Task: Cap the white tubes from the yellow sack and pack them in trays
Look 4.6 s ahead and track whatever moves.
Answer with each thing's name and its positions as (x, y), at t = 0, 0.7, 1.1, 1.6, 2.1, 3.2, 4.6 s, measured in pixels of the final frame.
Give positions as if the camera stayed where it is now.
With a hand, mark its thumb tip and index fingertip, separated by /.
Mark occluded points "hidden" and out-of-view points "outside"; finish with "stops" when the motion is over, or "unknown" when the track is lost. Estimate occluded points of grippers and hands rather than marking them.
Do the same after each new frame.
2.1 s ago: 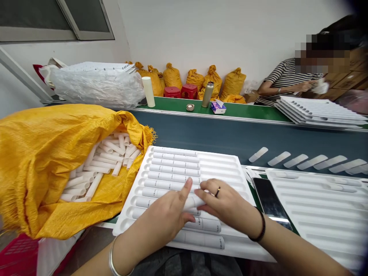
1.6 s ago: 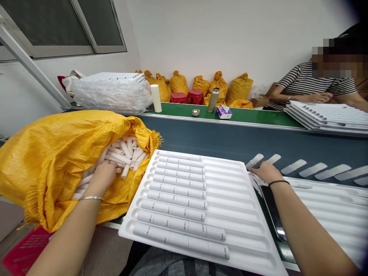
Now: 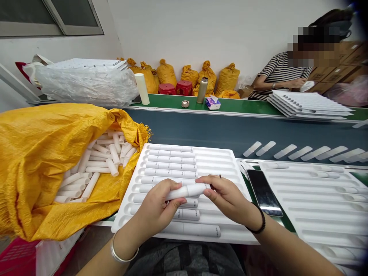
white tube: hidden (241, 144) (278, 159) stops
white tube: hidden (111, 169) (118, 164) (175, 189) (180, 208) (239, 140) (258, 156)
white printed cap: (197, 189) (234, 148) (268, 164) stops
white printed cap: (210, 230) (210, 230) (210, 230) (220, 214) (203, 205) (234, 143) (251, 166)
white printed cap: (192, 228) (192, 228) (192, 228) (192, 228) (192, 228) (192, 228) (195, 206)
left hand: (180, 199)/(180, 188) (112, 169)/(117, 163) (122, 167)/(126, 159) (172, 196)/(179, 182) (182, 211)/(188, 196) (141, 191)/(132, 166) (165, 202)/(161, 190)
right hand: (205, 189)/(196, 183) (233, 148)/(235, 148) (221, 199)/(217, 198) (224, 223)/(218, 210) (214, 209)/(203, 197) (228, 147)/(229, 146) (204, 200)/(196, 190)

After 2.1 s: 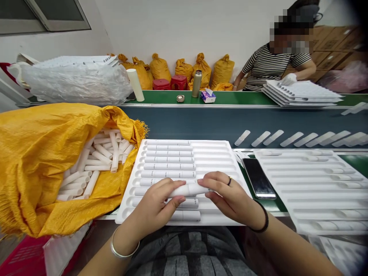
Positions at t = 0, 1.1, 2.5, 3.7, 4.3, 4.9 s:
white tube: (177, 191) (234, 130) (247, 139) stops
white tube: hidden hidden (152, 195) hidden (190, 155) (236, 136)
white printed cap: (198, 188) (228, 133) (239, 147) stops
white printed cap: (191, 216) (191, 216) (191, 189) (181, 191) (198, 157) (230, 144)
left hand: (180, 198)/(186, 184) (141, 183)/(130, 160) (164, 190)/(160, 180) (174, 199)/(181, 186) (146, 182)/(140, 171) (116, 175)/(116, 169)
right hand: (210, 193)/(199, 183) (223, 138)/(224, 137) (201, 186)/(193, 178) (200, 185)/(194, 181) (205, 157)/(208, 155) (219, 156)/(222, 163)

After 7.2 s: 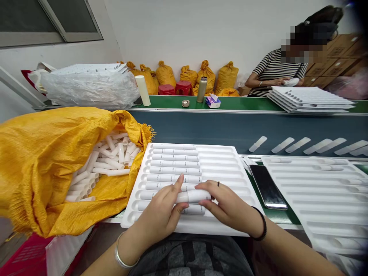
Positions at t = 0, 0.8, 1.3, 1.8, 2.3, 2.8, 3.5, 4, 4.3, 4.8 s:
white tube: hidden (251, 144) (267, 147) stops
white tube: hidden (117, 173) (149, 184) (172, 190) (174, 189) (176, 194) (248, 146) stops
white tube: hidden hidden hidden hidden hidden hidden (109, 174) (125, 190) (131, 204) hidden
white printed cap: (199, 195) (245, 149) (258, 152) stops
white printed cap: (197, 210) (197, 210) (194, 209) (196, 191) (199, 186) (196, 191) (242, 153) stops
white printed cap: (179, 209) (179, 209) (179, 209) (179, 209) (179, 209) (179, 209) (179, 209) (184, 208) (191, 188) (189, 190)
left hand: (182, 204)/(184, 177) (112, 177)/(115, 173) (144, 186)/(151, 181) (170, 195)/(178, 180) (171, 195)/(177, 183) (178, 202)/(187, 187) (112, 175)/(115, 170) (151, 187)/(150, 177) (162, 196)/(158, 188) (168, 202)/(175, 187)
right hand: (203, 203)/(195, 187) (245, 152)/(248, 154) (202, 214)/(195, 211) (200, 198)/(195, 186) (206, 190)/(199, 179) (197, 198)/(191, 187) unknown

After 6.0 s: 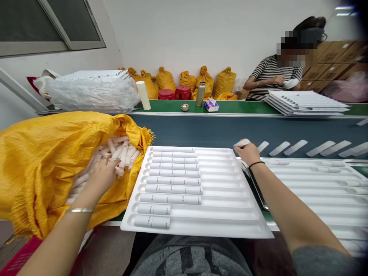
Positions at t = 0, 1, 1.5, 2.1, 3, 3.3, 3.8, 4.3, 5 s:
white tube: (243, 143) (289, 152) stops
white tube: (117, 169) (154, 184) (168, 198) (175, 204) (263, 149) stops
white tube: hidden hidden hidden hidden (115, 184) (122, 212) hidden hidden (227, 160)
white printed cap: (236, 146) (281, 157) stops
white printed cap: (194, 200) (193, 200) (196, 194) (195, 199) (256, 155) stops
white printed cap: (194, 190) (194, 190) (194, 190) (194, 190) (194, 190) (195, 191) (197, 187) (195, 197) (220, 153)
left hand: (118, 169)/(121, 163) (152, 182)/(147, 167) (172, 200)/(167, 192) (180, 211)/(184, 189) (126, 179)/(127, 172) (153, 189)/(153, 179) (155, 191)/(153, 180) (174, 208)/(177, 192) (143, 187)/(144, 170)
right hand: (233, 150)/(235, 150) (201, 203)/(195, 198) (203, 200)/(194, 189) (201, 200)/(193, 192) (224, 164)/(224, 167) (203, 195)/(199, 192) (199, 193)/(198, 188) (203, 198)/(196, 187) (219, 158)/(218, 152)

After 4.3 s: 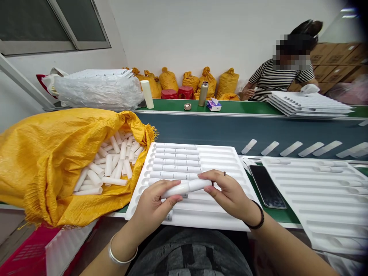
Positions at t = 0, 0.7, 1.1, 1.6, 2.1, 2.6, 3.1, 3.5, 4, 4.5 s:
white tube: hidden (230, 152) (245, 141) stops
white tube: hidden hidden (120, 179) (151, 174) (159, 175) (165, 180) (175, 187) (249, 140) (246, 142) (246, 142)
white tube: hidden hidden hidden hidden hidden hidden hidden (124, 165) (136, 167) (155, 171)
white printed cap: (200, 184) (223, 147) (240, 147) stops
white printed cap: (195, 177) (195, 177) (195, 177) (195, 177) (186, 168) (183, 173) (193, 181) (243, 142) (261, 145) (261, 145)
left hand: (178, 197)/(181, 183) (148, 179)/(149, 163) (116, 182)/(120, 178) (157, 178)/(157, 168) (165, 180)/(163, 173) (168, 190)/(174, 176) (176, 201)/(184, 184) (121, 172)/(128, 165) (138, 171)/(137, 164) (159, 178)/(161, 169)
right hand: (207, 188)/(199, 178) (221, 154)/(221, 148) (237, 147)/(241, 148) (200, 180)/(196, 177) (195, 175)/(187, 166) (196, 174)/(188, 172) (196, 196)/(188, 189) (237, 146)/(238, 147) (215, 155)/(213, 158) (204, 170)/(200, 168)

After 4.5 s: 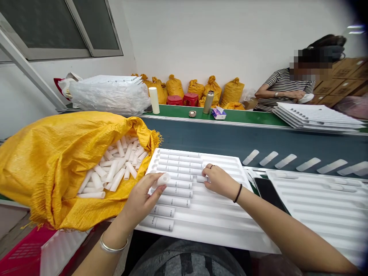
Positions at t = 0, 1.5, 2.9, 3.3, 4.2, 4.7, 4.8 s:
white tube: (160, 180) (246, 148) (266, 155) stops
white tube: hidden (130, 168) hidden (184, 193) (244, 151) (250, 153) (250, 153)
white tube: hidden hidden hidden hidden (120, 177) (157, 177) (156, 180)
white printed cap: (201, 179) (241, 153) (259, 160) stops
white printed cap: (195, 172) (195, 172) (201, 176) (198, 184) (240, 156) (244, 159) (244, 159)
left hand: (162, 187)/(165, 177) (132, 171)/(136, 170) (170, 180)/(168, 175) (179, 193)/(179, 183) (121, 182)/(118, 174) (156, 181)/(159, 171) (159, 182)/(159, 171)
right hand: (208, 180)/(204, 178) (237, 151)/(240, 152) (207, 174)/(199, 169) (203, 184)/(195, 175) (238, 157)/(241, 160) (203, 169)/(199, 166) (203, 168)/(200, 165)

